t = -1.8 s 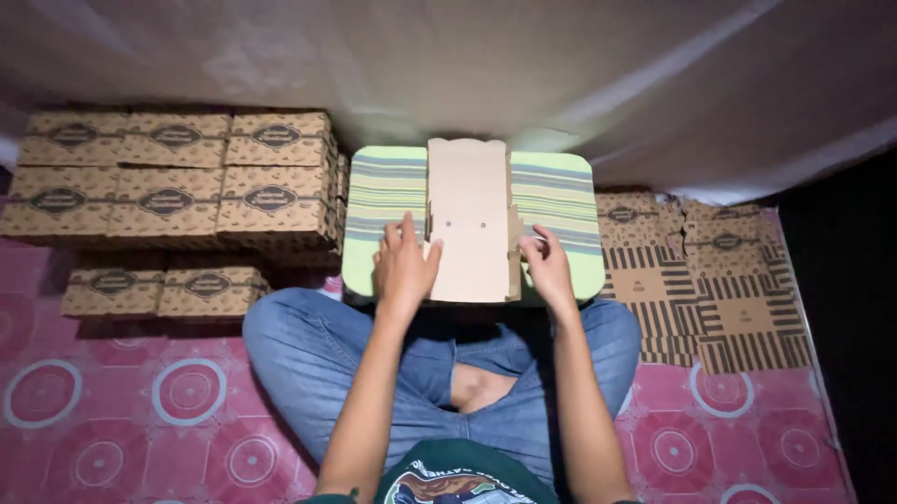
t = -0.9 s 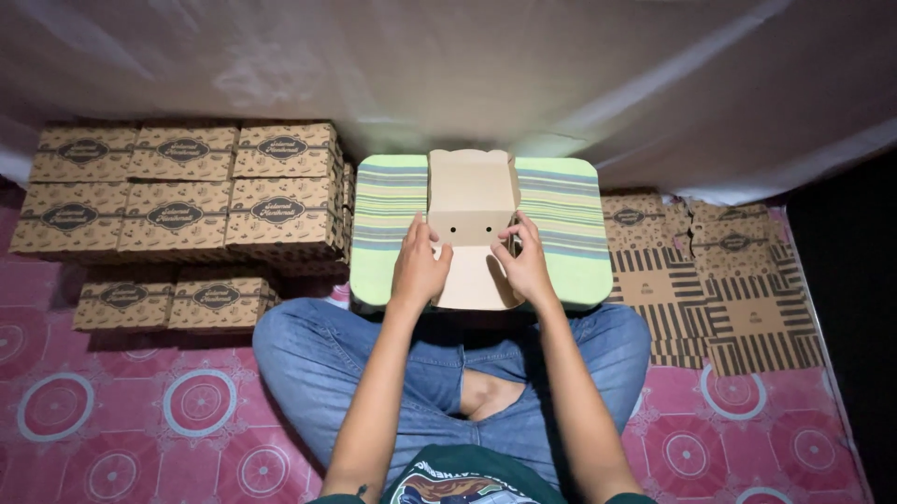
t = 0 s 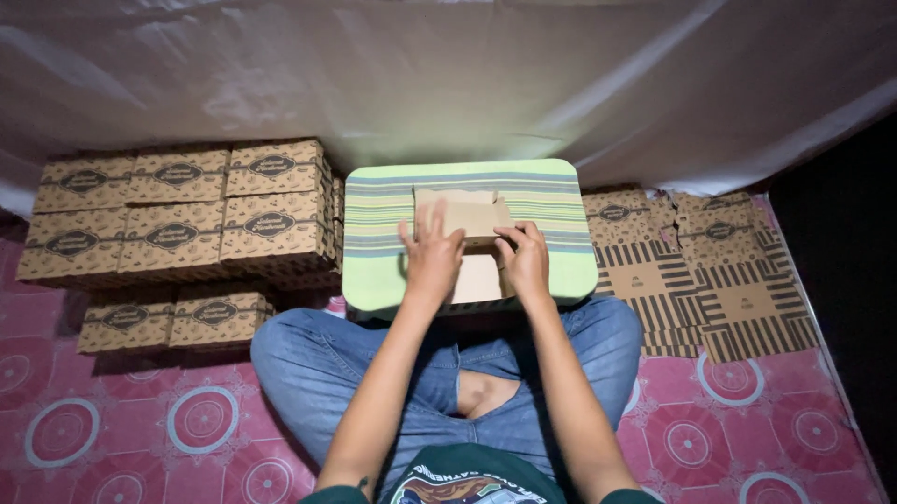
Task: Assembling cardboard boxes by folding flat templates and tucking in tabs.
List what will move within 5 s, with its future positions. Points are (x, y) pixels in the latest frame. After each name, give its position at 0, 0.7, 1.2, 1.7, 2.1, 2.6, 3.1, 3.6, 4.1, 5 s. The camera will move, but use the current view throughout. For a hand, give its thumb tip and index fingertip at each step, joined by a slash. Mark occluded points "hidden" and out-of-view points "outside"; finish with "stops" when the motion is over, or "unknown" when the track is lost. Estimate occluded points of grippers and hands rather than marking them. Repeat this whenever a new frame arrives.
left hand: (462, 246)/(464, 236) (431, 246)/(427, 244) (423, 249)/(421, 244) (415, 270)/(416, 240) (404, 266)/(385, 231) (419, 267)/(402, 240) (420, 272)/(412, 258) (414, 269)/(407, 258) (417, 271)/(409, 259) (514, 259)/(507, 258)
right hand: (494, 244)/(494, 233) (490, 243)/(489, 236) (495, 244)/(496, 238) (412, 257)/(415, 256) (424, 260)/(418, 254) (436, 263)/(429, 258) (426, 274)/(428, 264) (416, 276)/(421, 264) (429, 267)/(426, 265) (516, 273)/(516, 270)

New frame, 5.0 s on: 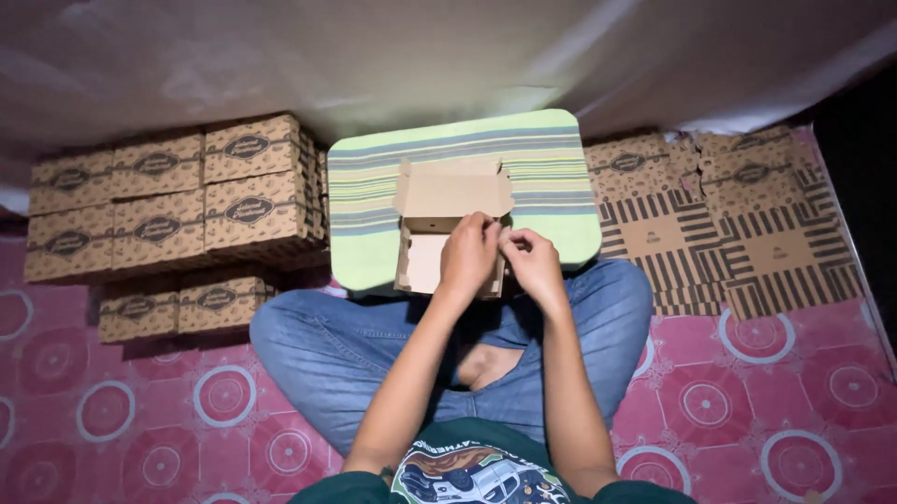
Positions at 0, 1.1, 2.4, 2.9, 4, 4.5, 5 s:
left hand: (498, 229)/(491, 227) (485, 242)/(489, 231) (483, 247)/(487, 237) (480, 243)/(484, 234) (481, 246)/(484, 236) (491, 254)/(502, 226) (399, 188)/(378, 185)
right hand: (506, 241)/(506, 238) (501, 235)/(499, 240) (498, 239)/(497, 236) (504, 236)/(498, 235) (499, 233)/(497, 232) (497, 238)/(498, 224) (508, 183)/(521, 173)

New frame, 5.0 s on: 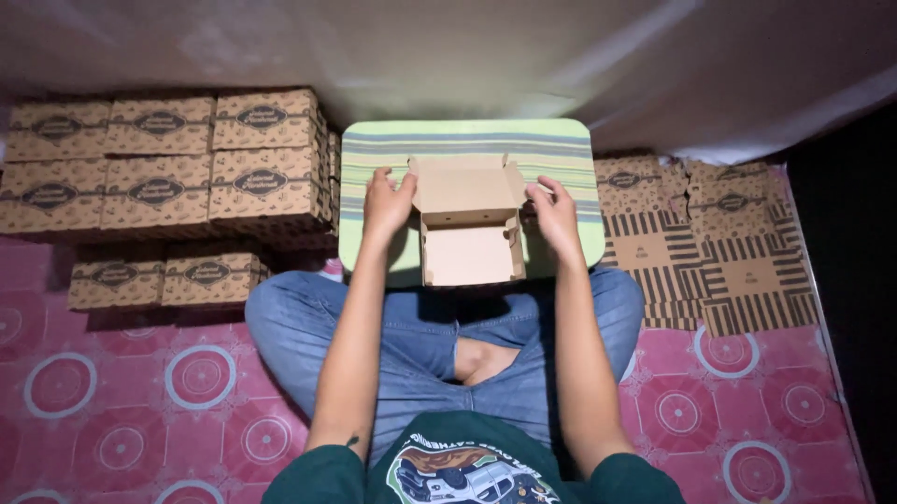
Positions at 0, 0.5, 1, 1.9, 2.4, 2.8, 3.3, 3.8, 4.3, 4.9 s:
brown printed cardboard box: (467, 220) (472, 205) (485, 218) (482, 234) (483, 236) (485, 237) (481, 236) (476, 237) (456, 230) (473, 263)
left hand: (419, 177)/(395, 172) (419, 175)/(415, 124) (426, 183)/(427, 165) (437, 187)/(437, 179) (439, 189)/(440, 181) (439, 192)/(443, 182) (433, 197)/(440, 194) (447, 198)/(439, 179) (387, 184)/(384, 169) (481, 222)/(480, 211)
right hand: (526, 186)/(537, 178) (535, 167)/(545, 133) (433, 149)/(437, 149) (446, 191)/(440, 188) (446, 196)/(448, 187) (447, 195)/(452, 186) (447, 203)/(451, 198) (448, 198)/(450, 192) (513, 211)/(522, 201) (506, 220)/(510, 215)

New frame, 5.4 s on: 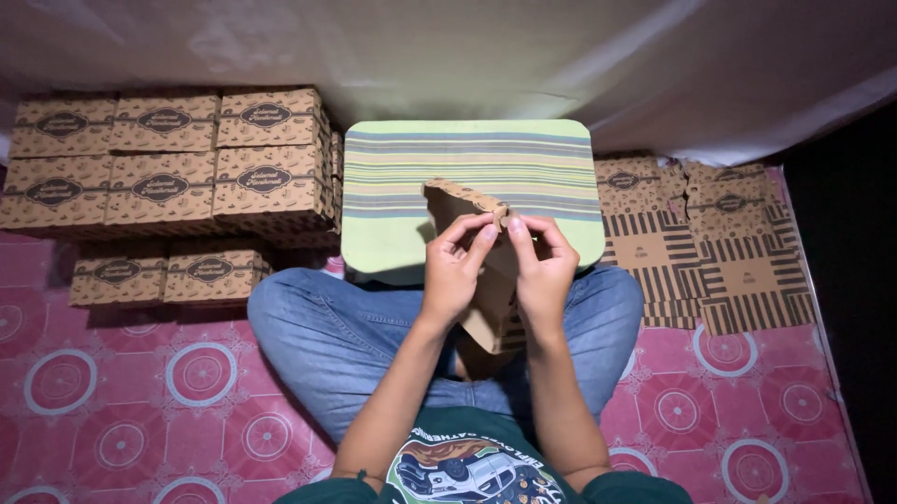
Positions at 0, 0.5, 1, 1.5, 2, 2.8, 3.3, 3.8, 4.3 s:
brown printed cardboard box: (488, 266) (487, 267) (486, 262) (484, 257) (487, 258) (483, 262) (476, 258) (475, 253) (462, 182)
left hand: (497, 233)/(498, 218) (503, 234)/(495, 216) (497, 229)/(491, 223) (493, 233)/(493, 228) (487, 232)/(486, 214) (494, 232)/(498, 225) (483, 241)/(497, 234) (460, 237)/(474, 225) (408, 136)/(400, 107)
right hand: (511, 220)/(511, 219) (511, 225)/(508, 222) (503, 231)/(501, 224) (496, 238)/(497, 230) (495, 235)/(499, 224) (495, 242)/(499, 234) (491, 241)/(497, 234) (541, 205)/(545, 191) (518, 125)/(524, 107)

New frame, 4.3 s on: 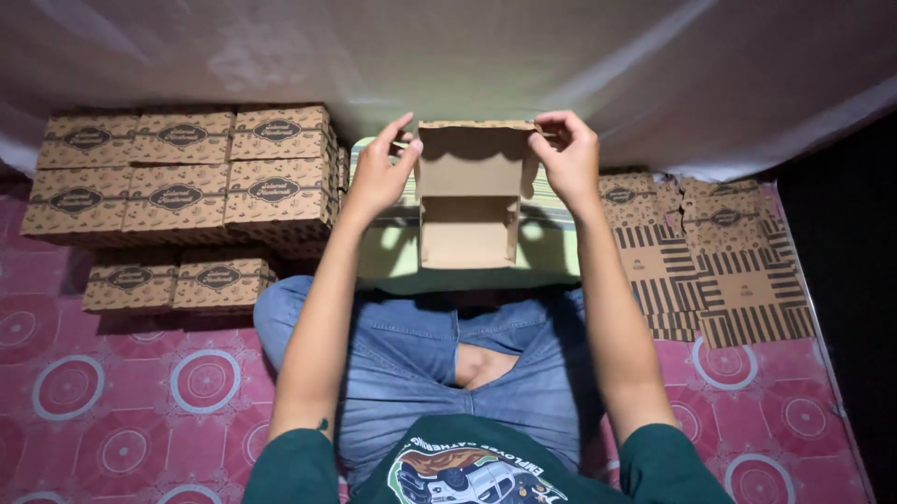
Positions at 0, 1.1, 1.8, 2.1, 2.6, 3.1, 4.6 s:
brown printed cardboard box: (471, 193) (473, 213) (473, 213) (473, 214) (474, 210) (456, 212) (97, 294)
left hand: (418, 146)/(412, 117) (424, 244)/(431, 227) (421, 248)/(430, 232) (434, 246)/(427, 220) (447, 234)/(423, 207) (447, 249)/(411, 236) (66, 321)/(85, 327)
right hand: (529, 138)/(536, 120) (515, 252)/(507, 232) (516, 253)/(508, 235) (509, 253)/(519, 219) (509, 230)/(522, 209) (502, 241)/(515, 218) (507, 276)/(494, 261)

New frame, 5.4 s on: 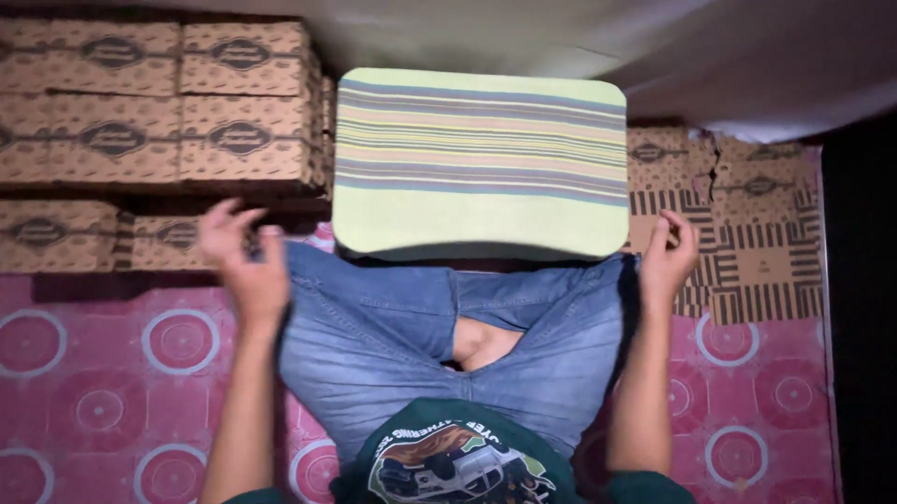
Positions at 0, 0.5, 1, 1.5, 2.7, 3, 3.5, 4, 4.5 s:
flat printed cardboard box template: (656, 210) (656, 210) (656, 210) (656, 210) (652, 198) (654, 197) (697, 181) (729, 186) (742, 194)
left hand: (275, 230)/(264, 211) (470, 142)/(467, 98) (471, 129)/(465, 90) (470, 133)/(466, 95) (466, 129)/(458, 95) (464, 130)/(457, 94) (454, 134)/(447, 99) (454, 158)/(452, 135) (463, 164)/(461, 143)
right hand: (662, 219)/(663, 212) (642, 182)/(664, 168) (661, 163)/(693, 152) (656, 135)/(693, 120) (660, 129)/(696, 114) (674, 128)/(687, 124) (755, 131)/(768, 130) (849, 124)/(836, 124) (866, 144)/(857, 140)

